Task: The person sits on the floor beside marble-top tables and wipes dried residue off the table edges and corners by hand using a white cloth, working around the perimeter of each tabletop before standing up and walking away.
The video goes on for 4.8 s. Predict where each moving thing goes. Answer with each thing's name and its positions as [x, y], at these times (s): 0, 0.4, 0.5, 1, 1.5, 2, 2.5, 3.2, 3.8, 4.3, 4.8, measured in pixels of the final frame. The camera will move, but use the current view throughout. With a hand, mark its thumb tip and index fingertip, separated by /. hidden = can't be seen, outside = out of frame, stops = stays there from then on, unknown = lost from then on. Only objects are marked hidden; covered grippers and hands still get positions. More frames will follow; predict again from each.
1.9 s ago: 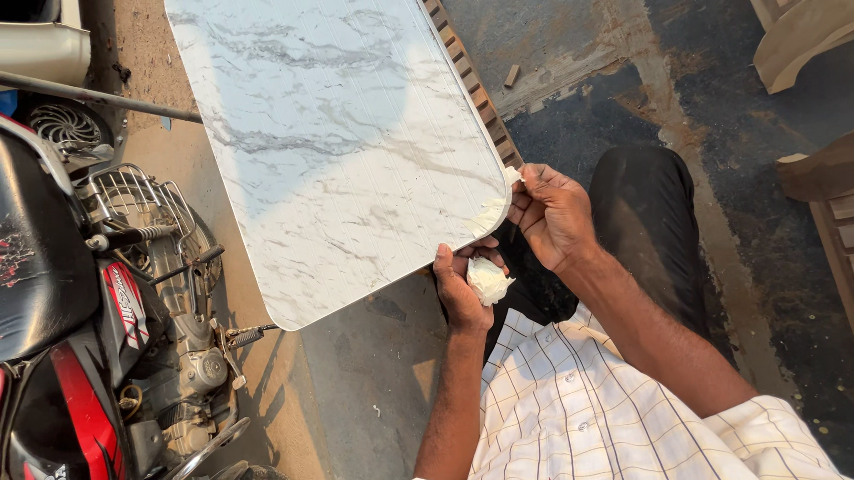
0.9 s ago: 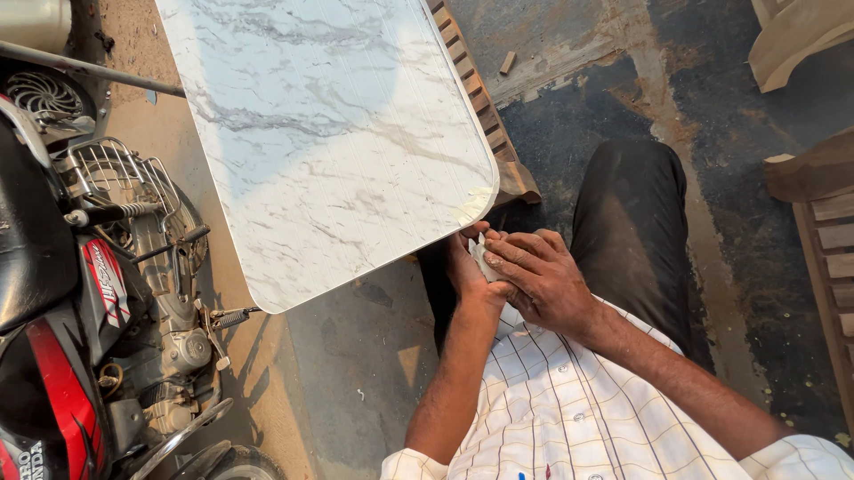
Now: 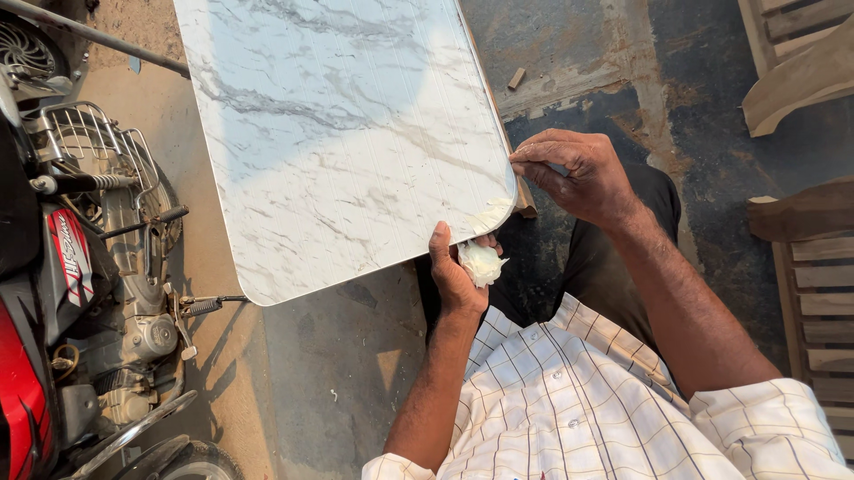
crumpled white wad of tape: [480, 263] [475, 261] [476, 259] [474, 262] [499, 283] [494, 264] [498, 257] [498, 261] [510, 250] [523, 259] [519, 264]
left hand: [436, 226]/[475, 221] [434, 226]/[469, 218] [434, 225]/[469, 217] [433, 228]/[473, 222] [453, 246]/[491, 254] [459, 221]/[498, 227] [466, 217]/[505, 221] [462, 224]/[502, 213] [479, 243]/[498, 215] [491, 253]/[520, 225] [523, 278]/[523, 235]
right hand: [516, 171]/[514, 161] [518, 169]/[508, 159] [517, 169]/[514, 161] [545, 172]/[536, 175] [534, 265]/[513, 254] [524, 181]/[501, 179] [538, 172]/[517, 174] [564, 198]/[537, 188] [571, 271]/[544, 272] [536, 268]/[541, 248] [513, 307]/[521, 240]

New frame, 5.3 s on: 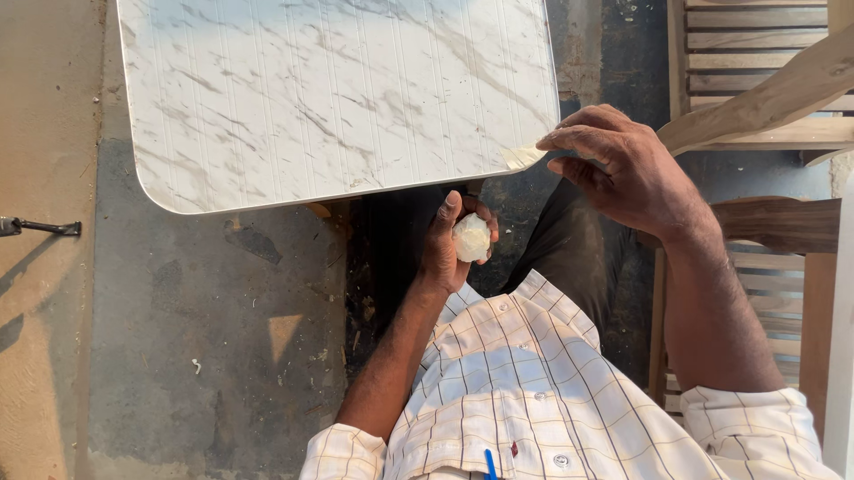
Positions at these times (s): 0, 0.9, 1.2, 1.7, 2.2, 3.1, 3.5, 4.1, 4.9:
crumpled white wad of tape: [471, 237] [466, 212] [469, 210] [473, 210] [473, 209] [471, 209] [474, 211] [475, 239] [492, 229]
left hand: [456, 204]/[487, 211] [457, 170]/[483, 180] [459, 169]/[484, 180] [462, 168]/[487, 176] [463, 168]/[488, 174] [463, 168]/[489, 174] [461, 170]/[489, 176] [464, 200]/[485, 193] [472, 205]/[494, 200]
right hand: [550, 168]/[541, 146] [528, 144]/[514, 142] [540, 145]/[524, 142] [563, 165]/[534, 152] [533, 138]/[518, 138] [558, 146]/[544, 139] [566, 168]/[553, 131] [505, 213]/[493, 188] [505, 241]/[519, 217]

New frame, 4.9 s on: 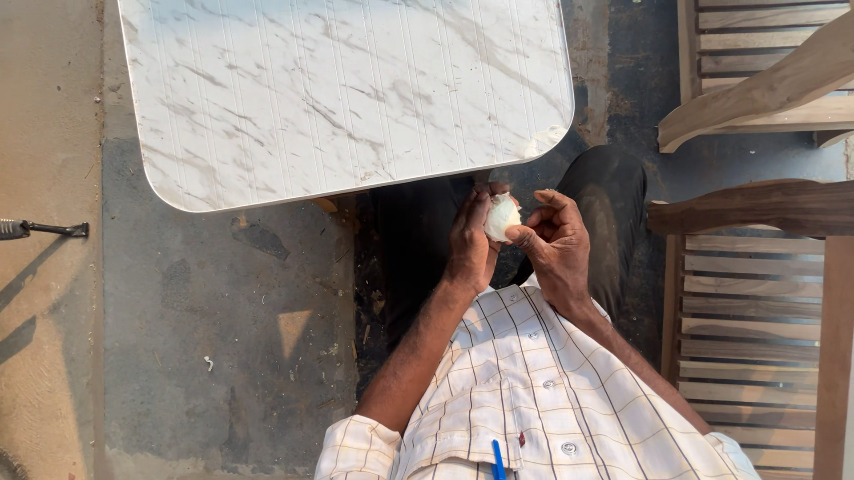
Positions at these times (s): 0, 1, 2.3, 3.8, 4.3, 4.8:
crumpled white wad of tape: [502, 219] [476, 217] [492, 227] [485, 232] [483, 234] [473, 247]
left hand: [481, 194]/[504, 190] [463, 201]/[474, 187] [490, 206]/[497, 199] [491, 226]/[498, 203] [489, 228]/[495, 206] [483, 235]/[491, 217]
right hand: [516, 230]/[529, 206] [531, 184]/[521, 163] [525, 219]/[543, 193] [546, 134]/[530, 133] [565, 127]/[546, 127] [540, 158]/[514, 143]

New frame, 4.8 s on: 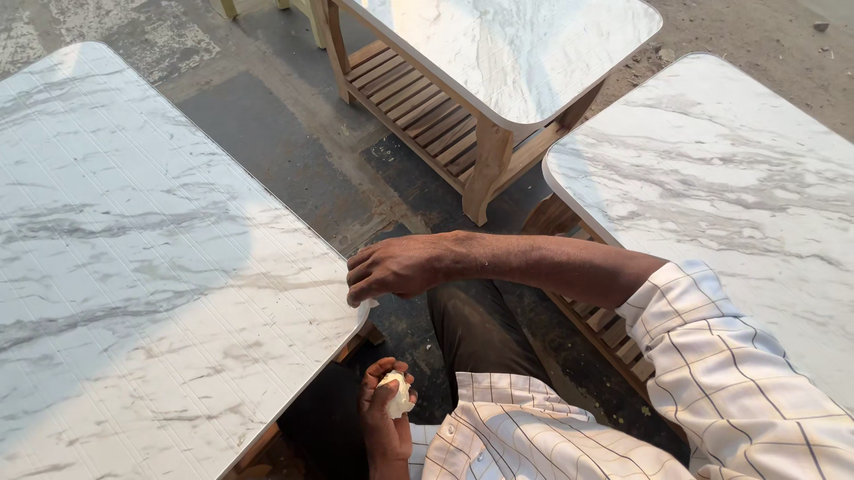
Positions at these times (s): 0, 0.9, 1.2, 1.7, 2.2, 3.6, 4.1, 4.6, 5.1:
crumpled white wad of tape: [395, 395] [364, 377] [401, 352] [454, 355] [745, 399] hidden hidden hidden hidden
left hand: [394, 379]/[391, 359] [337, 387]/[347, 358] [400, 353]/[398, 334] [433, 348]/[430, 327] [587, 383]/[624, 363] unknown
right hand: [379, 299]/[352, 305] [412, 346]/[409, 341] [418, 336]/[419, 333] [428, 348]/[417, 319] [787, 250]/[705, 351] unknown

